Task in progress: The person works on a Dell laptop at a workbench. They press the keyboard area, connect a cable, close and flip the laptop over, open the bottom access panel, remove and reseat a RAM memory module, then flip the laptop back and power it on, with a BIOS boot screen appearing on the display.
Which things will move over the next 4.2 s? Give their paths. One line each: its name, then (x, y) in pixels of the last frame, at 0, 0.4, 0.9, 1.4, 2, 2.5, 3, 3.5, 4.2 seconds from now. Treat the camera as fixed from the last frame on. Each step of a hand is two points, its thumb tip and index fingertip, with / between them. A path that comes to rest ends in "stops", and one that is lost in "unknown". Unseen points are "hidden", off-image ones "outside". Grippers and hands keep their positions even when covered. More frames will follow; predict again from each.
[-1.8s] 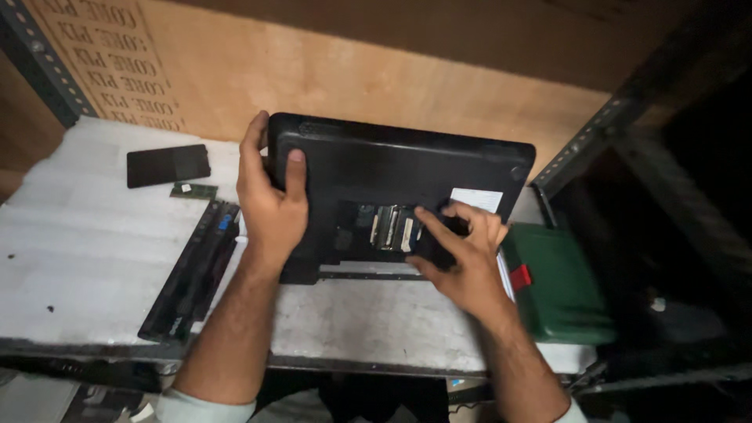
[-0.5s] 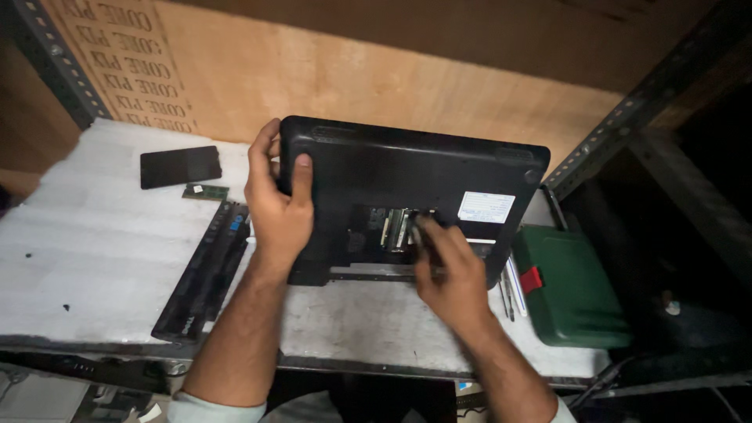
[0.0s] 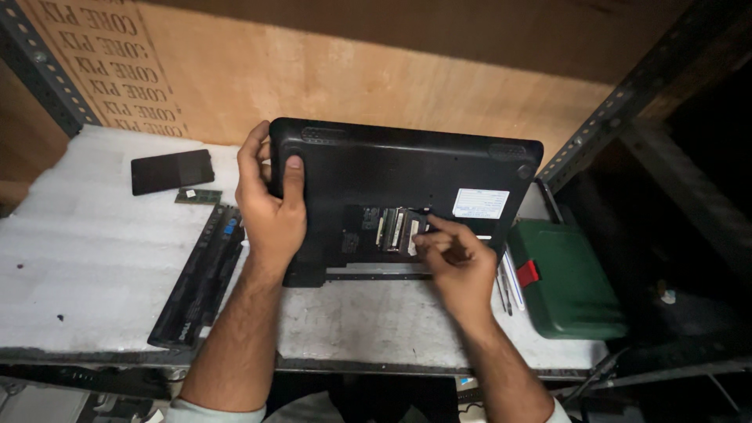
black Dell laptop: (399, 204) (398, 207) (398, 208) (398, 208) (397, 208) (394, 209) (398, 215) (398, 215) (385, 252)
left hand: (294, 159)/(265, 125) (293, 160)/(263, 126) (293, 161)/(265, 127) (292, 161)/(263, 127) (291, 162)/(261, 129) (289, 163)/(259, 127) (281, 168)/(271, 149) (261, 179)/(264, 167) (247, 320)/(242, 299)
right hand: (428, 246)/(430, 221) (423, 242)/(427, 220) (423, 243)/(425, 219) (415, 251)/(415, 218) (413, 243)/(491, 190) (413, 242)/(495, 188) (512, 222)/(558, 184) (517, 232)/(567, 202) (571, 335)/(587, 323)

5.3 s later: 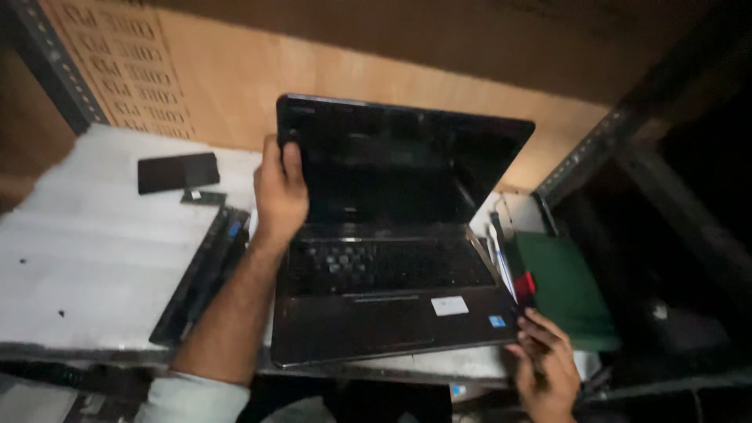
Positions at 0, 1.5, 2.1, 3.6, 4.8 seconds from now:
black power cable: hidden outside outside (524, 226) (515, 203)
left hand: (294, 144)/(294, 143) (402, 388)/(417, 360) (409, 390)/(419, 371) (420, 333)/(418, 306) (316, 307)/(314, 299)
right hand: (518, 342)/(520, 340) outside outside (541, 205)/(527, 203) (470, 203)/(466, 213)

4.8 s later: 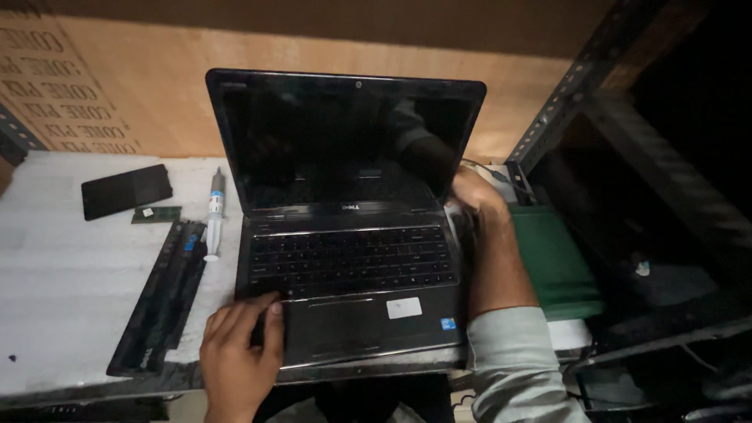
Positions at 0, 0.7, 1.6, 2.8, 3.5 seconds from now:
right hand: (441, 175)/(439, 186) (437, 191)/(435, 188) (498, 202)/(489, 200) (318, 243)/(310, 226) (266, 256)/(264, 225)

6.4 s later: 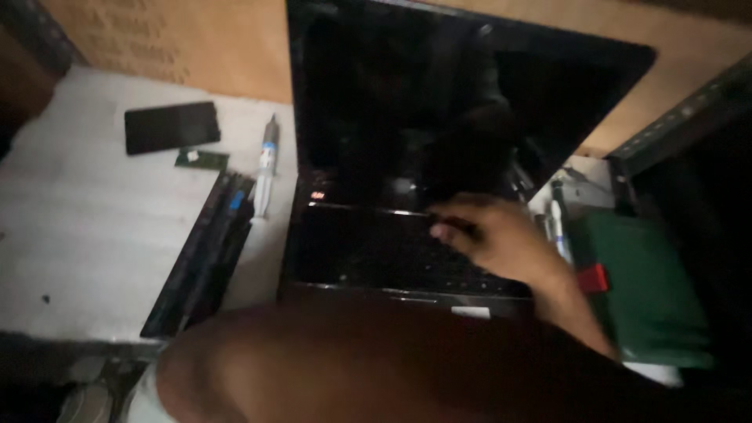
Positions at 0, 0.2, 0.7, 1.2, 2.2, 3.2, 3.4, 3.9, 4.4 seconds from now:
right hand: (437, 233)/(433, 211) (435, 234)/(429, 214) (449, 234)/(434, 216) (446, 244)/(436, 218) (450, 293)/(433, 227) (441, 311)/(428, 232) (441, 308)/(429, 227) (445, 302)/(432, 234) (446, 297)/(432, 233)

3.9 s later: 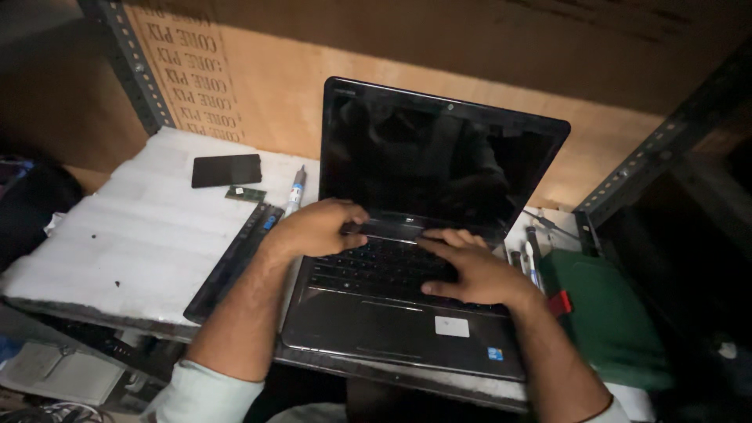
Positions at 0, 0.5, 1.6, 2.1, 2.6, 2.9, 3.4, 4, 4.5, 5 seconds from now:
left hand: (363, 242)/(362, 224) (365, 242)/(363, 224) (351, 324)/(347, 297) (355, 368)/(359, 329) (365, 361)/(376, 345) (361, 361)/(377, 345) (361, 348)/(369, 333) (350, 297)/(326, 257) stops
right hand: (426, 294)/(417, 243) (427, 291)/(417, 243) (421, 364)/(426, 326) (422, 371)/(428, 336) (414, 370)/(402, 341) (407, 372)/(393, 343) (405, 365)/(394, 343) (388, 362)/(391, 344) stops

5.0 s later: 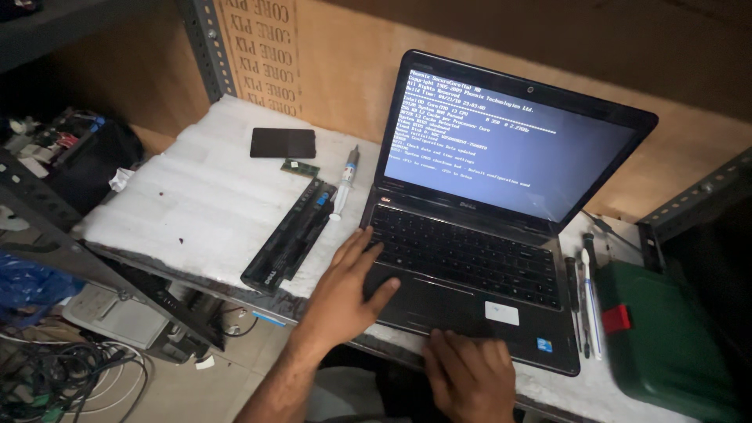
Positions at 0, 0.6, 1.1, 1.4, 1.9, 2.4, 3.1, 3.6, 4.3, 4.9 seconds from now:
left hand: (394, 283)/(378, 245) (396, 283)/(380, 247) (396, 282)/(379, 246) (396, 281)/(380, 244) (406, 249)/(374, 201) (423, 241)/(389, 202) (418, 241)/(389, 212) (419, 240)/(389, 209) (410, 241)/(389, 209) (401, 254)/(377, 214)

